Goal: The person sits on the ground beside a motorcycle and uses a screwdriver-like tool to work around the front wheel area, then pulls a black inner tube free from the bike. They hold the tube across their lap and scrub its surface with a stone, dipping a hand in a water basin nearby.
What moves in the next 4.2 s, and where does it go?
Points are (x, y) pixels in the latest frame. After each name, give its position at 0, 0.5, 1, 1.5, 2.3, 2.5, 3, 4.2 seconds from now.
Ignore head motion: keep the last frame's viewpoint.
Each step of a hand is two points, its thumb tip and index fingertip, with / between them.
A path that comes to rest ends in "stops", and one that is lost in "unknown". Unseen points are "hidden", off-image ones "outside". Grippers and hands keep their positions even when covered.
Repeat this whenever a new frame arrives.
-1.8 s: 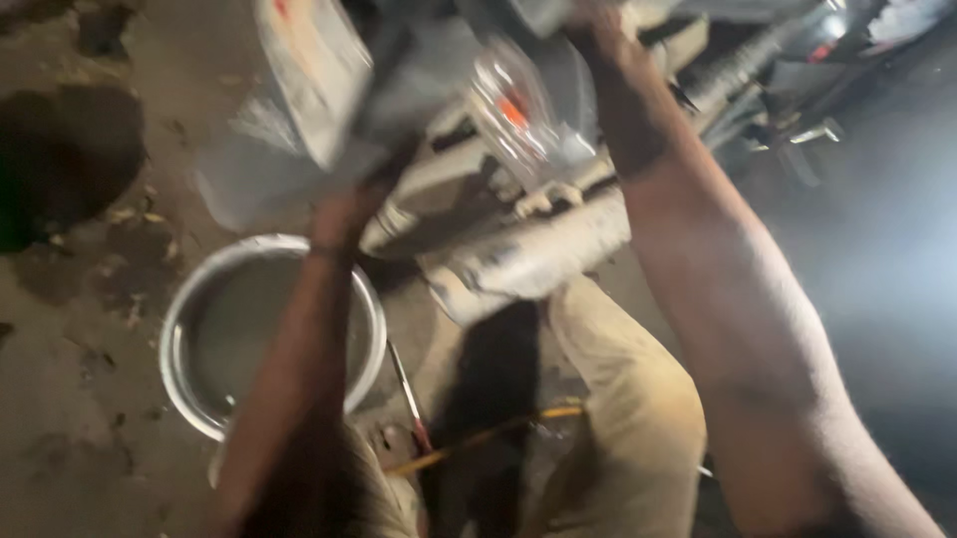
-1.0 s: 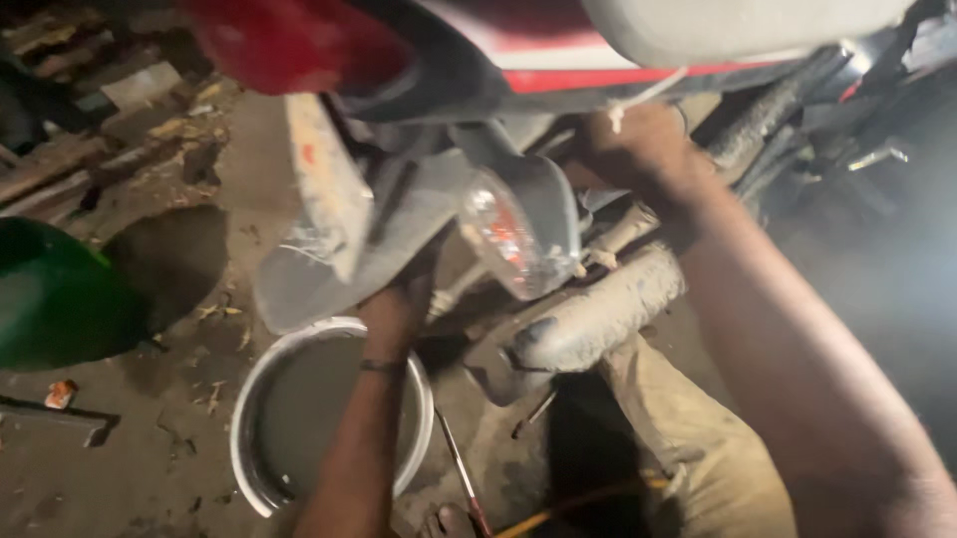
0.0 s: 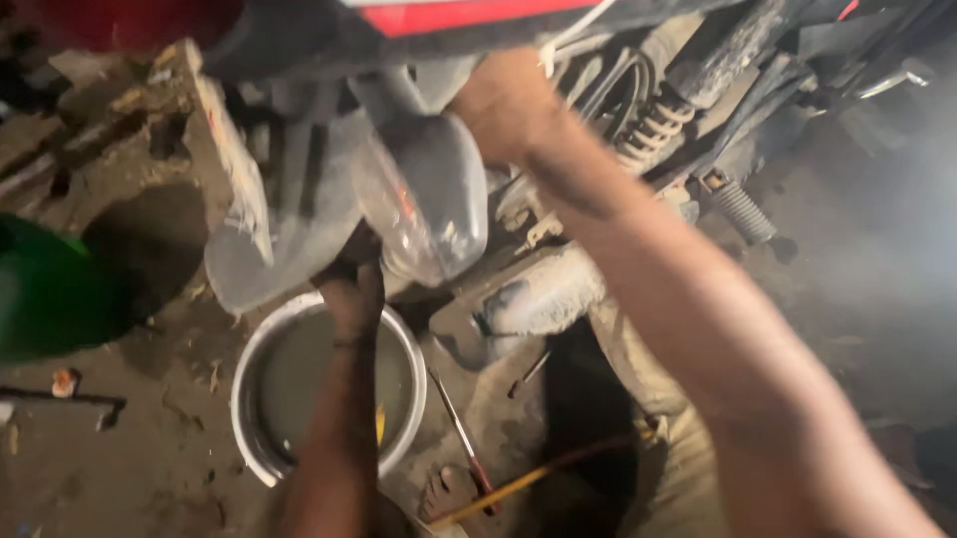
motorcycle rear wheel: (516, 187) (512, 184) (516, 179) (511, 178) (501, 178) (498, 180) (520, 180) hidden
left hand: (375, 236)/(367, 218) (377, 224)/(363, 213) (384, 225)/(357, 207) (402, 220)/(366, 211) (395, 214)/(363, 198) (412, 210)/(384, 191) (409, 213)/(379, 194) unknown
right hand: (470, 80)/(467, 55) (457, 61)/(456, 46) (510, 58)/(511, 52) (572, 81)/(587, 16) (514, 68)/(524, 47) (431, 122)/(429, 87) (620, 56)/(622, 30) (439, 477)/(458, 469)

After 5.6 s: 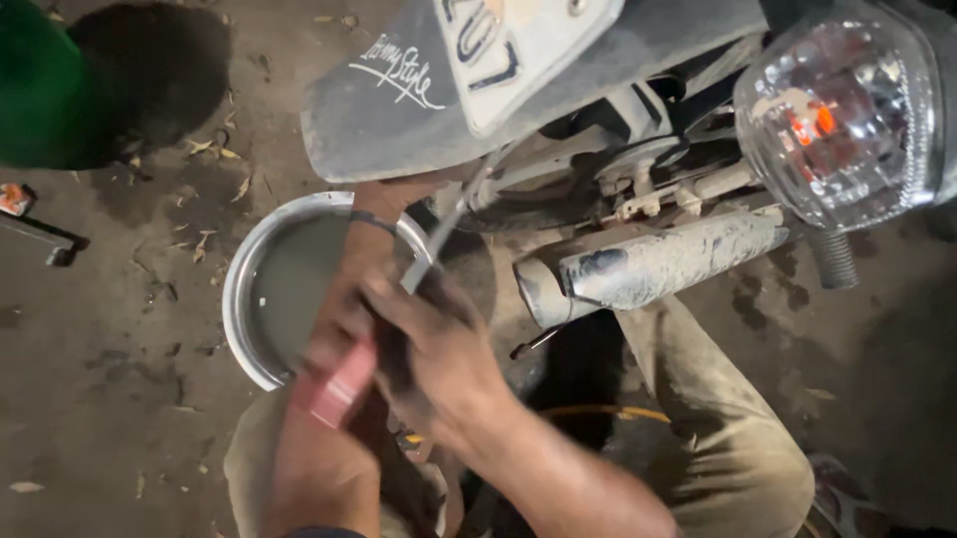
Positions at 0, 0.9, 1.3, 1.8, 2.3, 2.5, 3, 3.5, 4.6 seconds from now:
red-handled screwdriver: (407, 287) (399, 306) (395, 284) (426, 276) (446, 281) (446, 292) (436, 295) (438, 301) (402, 298)
metal tire lever: hidden (544, 341) (538, 348) (764, 315) (828, 193) (900, 301) (824, 187) (552, 262) (433, 252)
motorcycle rear wheel: (613, 157) (600, 135) stops
left hand: (457, 164)/(446, 127) (418, 335)/(419, 278) (408, 299)/(420, 268) (437, 294)/(437, 253) (455, 305)/(450, 279) (459, 315)/(449, 285) (445, 316)/(433, 307) (459, 318)/(454, 314) (408, 296)/(403, 273)
right hand: (386, 295)/(383, 293) (519, 339)/(543, 350) (527, 359)/(528, 359) (766, 392)/(783, 346) (820, 259)/(850, 227) (882, 345)/(901, 314) (823, 246)/(844, 237) (606, 363)/(615, 341) (402, 293)/(391, 296)

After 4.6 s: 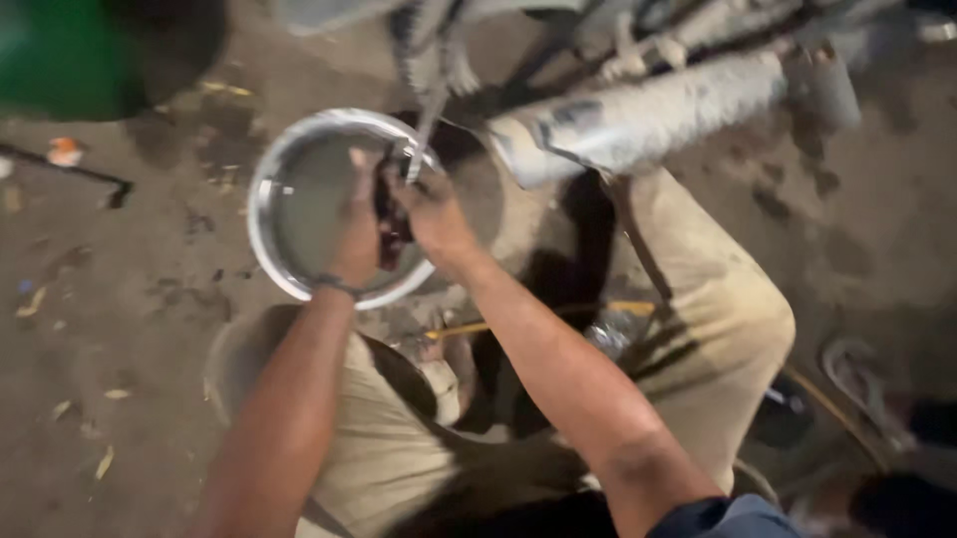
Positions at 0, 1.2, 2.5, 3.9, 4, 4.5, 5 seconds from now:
red-handled screwdriver: (404, 194) hidden (446, 163) (441, 113) (427, 100) (400, 110) (367, 156)
red-handled screwdriver: hidden (553, 266) (486, 141) hidden hidden (592, 33) outside
metal tire lever: (423, 138) hidden (453, 141) (444, 74) (429, 62) (415, 78) (383, 88)
left hand: (409, 192)/(403, 172) (439, 195)/(430, 184) (451, 203)/(443, 204) (457, 143)/(441, 137) (442, 144)/(432, 138) (393, 143)/(391, 152) (360, 138)/(370, 122)
right hand: (398, 179)/(390, 185) (557, 312)/(546, 300) (472, 194)/(467, 196) (576, 38)/(593, 34) (583, 77)/(602, 57) (619, 93)/(639, 73) (675, 3)/outside

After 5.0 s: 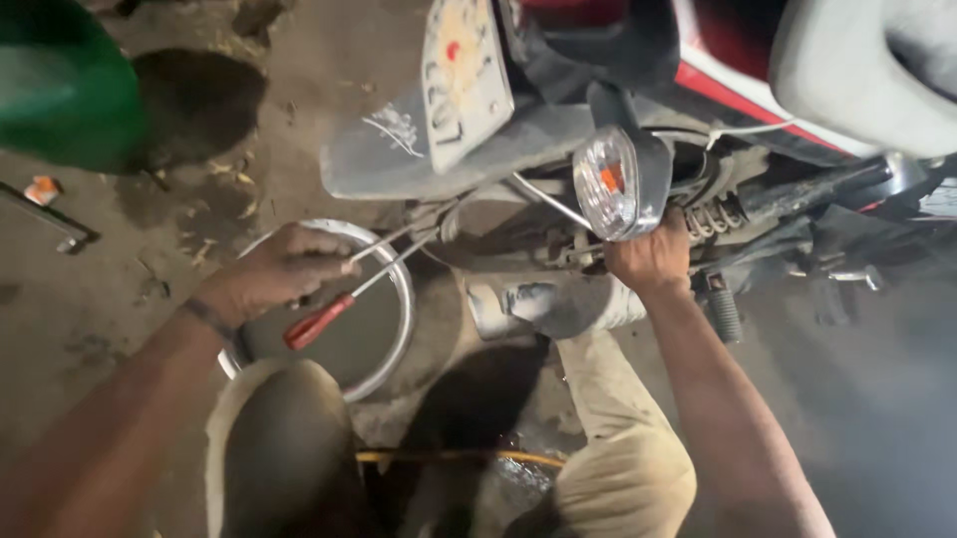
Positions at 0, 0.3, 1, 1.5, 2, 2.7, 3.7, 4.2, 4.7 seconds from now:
red-handled screwdriver: (356, 293) (356, 293) (356, 293) (356, 293) (359, 300) (481, 315) (527, 356) (482, 284) (414, 263)
red-handled screwdriver: (565, 211) (570, 210) (573, 210) (561, 211) (571, 209) (573, 217) (706, 183) (754, 224) (741, 244)
metal tire lever: (381, 244) (462, 254) (516, 243) (522, 230) (534, 215) hidden hidden hidden hidden
left hand: (351, 282)/(362, 264) (529, 343)/(506, 279) (668, 325)/(673, 235) (605, 300)/(601, 256) (364, 334)/(350, 338) (521, 339)/(541, 359) (552, 335)/(551, 357) (548, 312)/(543, 331) (411, 263)/(401, 267)
right hand: (619, 230)/(615, 221) (618, 234)/(619, 225) (629, 292)/(622, 255) (606, 288)/(608, 249) (610, 228)/(606, 204) (616, 226)/(615, 206) (632, 181)/(639, 162) (671, 200)/(676, 178) (653, 238)/(684, 185)

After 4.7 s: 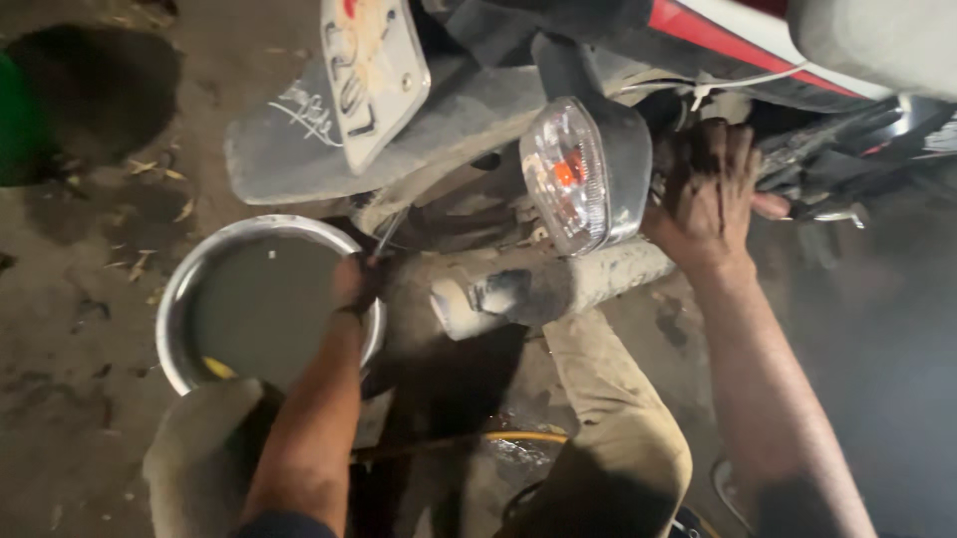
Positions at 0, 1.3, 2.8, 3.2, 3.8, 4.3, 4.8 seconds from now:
red-handled screwdriver: (380, 247) (459, 443) stops
red-handled screwdriver: (733, 197) (646, 183) (354, 326) (348, 281) (306, 238) (332, 237) (343, 252)
motorcycle rear wheel: (531, 194) (563, 196) (531, 196) stops
left hand: (376, 247)/(367, 253) (387, 227)/(341, 207) (388, 220)/(350, 178) (377, 297)/(368, 258) (334, 213)/(329, 214) (337, 238)/(331, 209) (269, 286)/(270, 252)
right hand: (635, 198)/(666, 135) (713, 223)/(684, 222) (287, 509)/(312, 478) (276, 403)/(283, 378) (80, 349)/(103, 339) (59, 431)/(68, 419) (223, 393)/(192, 360)

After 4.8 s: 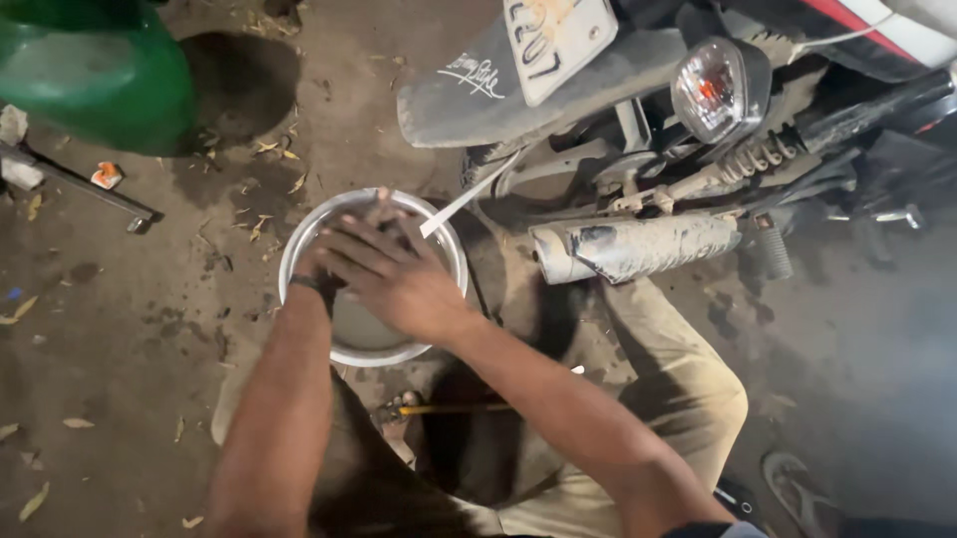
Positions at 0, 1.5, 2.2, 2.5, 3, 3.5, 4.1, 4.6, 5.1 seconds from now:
red-handled screwdriver: (441, 218) (471, 179) (459, 217) (452, 211) (447, 203) (482, 251) (494, 212) (443, 260) (493, 248)
left hand: (379, 242)/(383, 214) (422, 204)/(430, 203) (441, 233)/(432, 235) (432, 218)/(423, 218) (416, 220)/(395, 216) (487, 329)/(497, 337) (519, 245)/(512, 238) (433, 284)/(429, 296) (492, 287)/(490, 303)
right hand: (368, 302)/(353, 270) (355, 245)/(349, 225) (273, 350)/(270, 338) (231, 362)/(220, 343) (298, 276)/(283, 247) (581, 349)/(585, 340) (587, 349)/(588, 342) (555, 362)/(557, 352) (510, 375)/(518, 343)

